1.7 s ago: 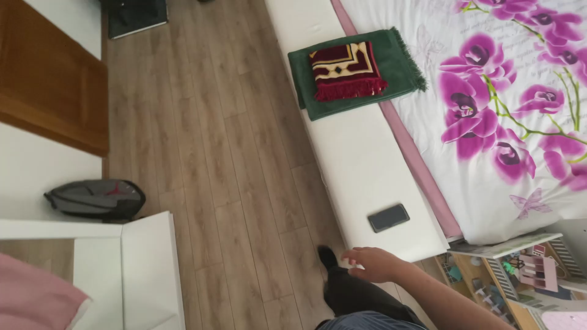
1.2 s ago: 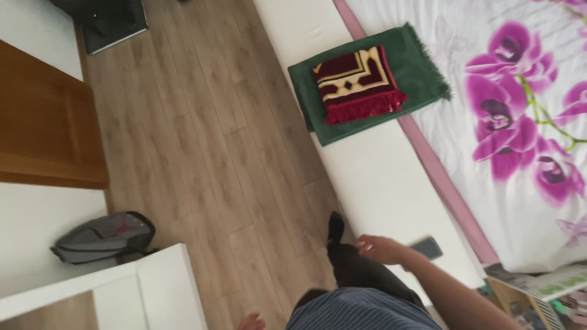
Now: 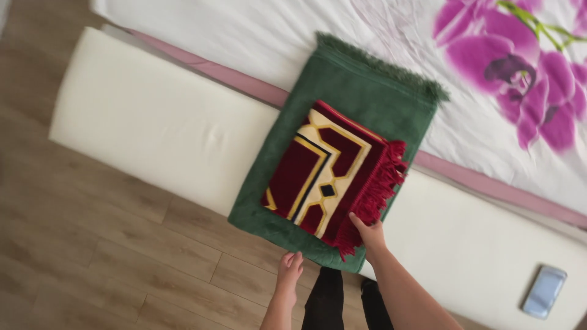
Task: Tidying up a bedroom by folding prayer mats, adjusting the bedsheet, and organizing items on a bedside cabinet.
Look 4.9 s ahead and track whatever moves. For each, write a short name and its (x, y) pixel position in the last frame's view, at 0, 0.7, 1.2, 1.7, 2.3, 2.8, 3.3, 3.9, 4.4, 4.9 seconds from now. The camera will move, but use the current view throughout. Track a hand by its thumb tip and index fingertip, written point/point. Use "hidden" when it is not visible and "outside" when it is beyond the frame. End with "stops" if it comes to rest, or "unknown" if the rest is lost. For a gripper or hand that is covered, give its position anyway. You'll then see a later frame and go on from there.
red and gold fringed prayer mat: (332, 179) (448, 233) (461, 220) stops
green fringed prayer mat: (362, 105) (340, 157) (340, 178) (329, 153) (333, 158) (317, 160) (317, 158) (473, 102) (437, 222) (431, 214)
left hand: (298, 251)/(297, 253) (322, 240)/(322, 238) (301, 244)/(305, 234) (248, 255)/(247, 240) (254, 220)/(255, 228) (245, 175)/(228, 169) (307, 134)/(291, 130) (487, 95)/(451, 63) (413, 221)/(395, 217) (428, 220)/(398, 212)
right hand: (352, 213)/(358, 210) (486, 273)/(485, 272) (441, 174)/(398, 175) (398, 126)/(404, 103) (396, 156)/(402, 150) (383, 170)/(395, 174) (383, 172)/(383, 174) outside (514, 280)/(503, 281) (540, 268)/(521, 269)

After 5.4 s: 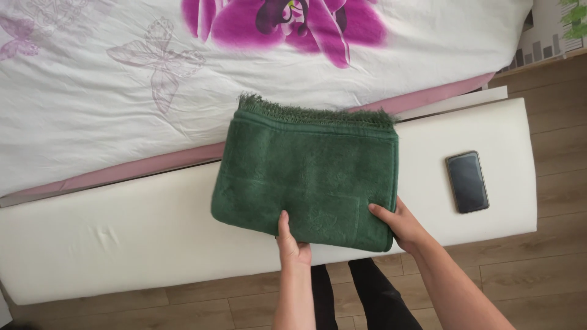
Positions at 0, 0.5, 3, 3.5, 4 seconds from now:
green fringed prayer mat: (309, 176) (350, 175) hidden hidden hidden
left hand: (284, 212)/(284, 207) (291, 174)/(291, 150) unknown
right hand: (371, 205)/(374, 191) (430, 222)/(402, 213) unknown

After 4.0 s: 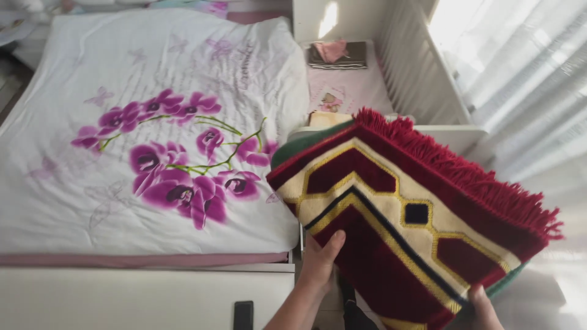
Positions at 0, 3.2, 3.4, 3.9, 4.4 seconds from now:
red and gold fringed prayer mat: (404, 220) (306, 121) hidden hidden hidden
green fringed prayer mat: (301, 145) (297, 123) hidden hidden hidden
white bedsheet with purple orchids: (160, 142) (160, 142) (160, 142) (160, 142) (190, 201)
left hand: (342, 233)/(332, 212) outside outside (131, 326)/(140, 324) (168, 242)/(171, 247)
right hand: (476, 284)/(463, 256) (278, 325)/(273, 327) (270, 307)/(268, 308) (255, 303)/(256, 304) (264, 251)/(268, 235)

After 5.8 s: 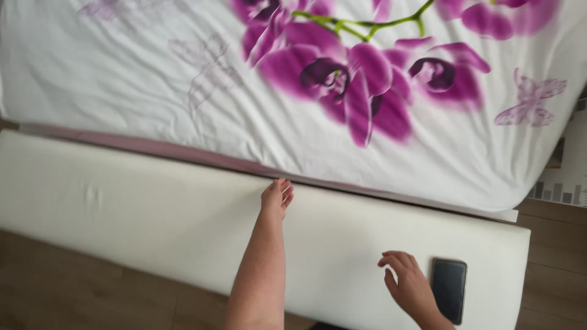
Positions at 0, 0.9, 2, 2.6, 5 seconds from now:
white bedsheet with purple orchids: (293, 87) (114, 74) (108, 60) (103, 66) outside
left hand: (277, 181)/(284, 180) (146, 136)/(153, 140) (91, 117)/(98, 120) (14, 116)/(24, 120) unknown
right hand: (387, 272)/(380, 267) (236, 172)/(230, 148) (197, 204)/(217, 166) (209, 201)/(231, 167) unknown

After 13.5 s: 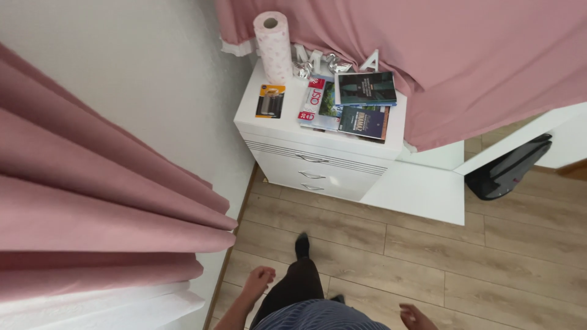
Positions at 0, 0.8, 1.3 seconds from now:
left hand: (268, 273)/(275, 271) (296, 133)/(303, 133) (331, 99)/(332, 95)
right hand: (400, 305)/(400, 301) (392, 146)/(391, 142) (394, 89)/(401, 87)

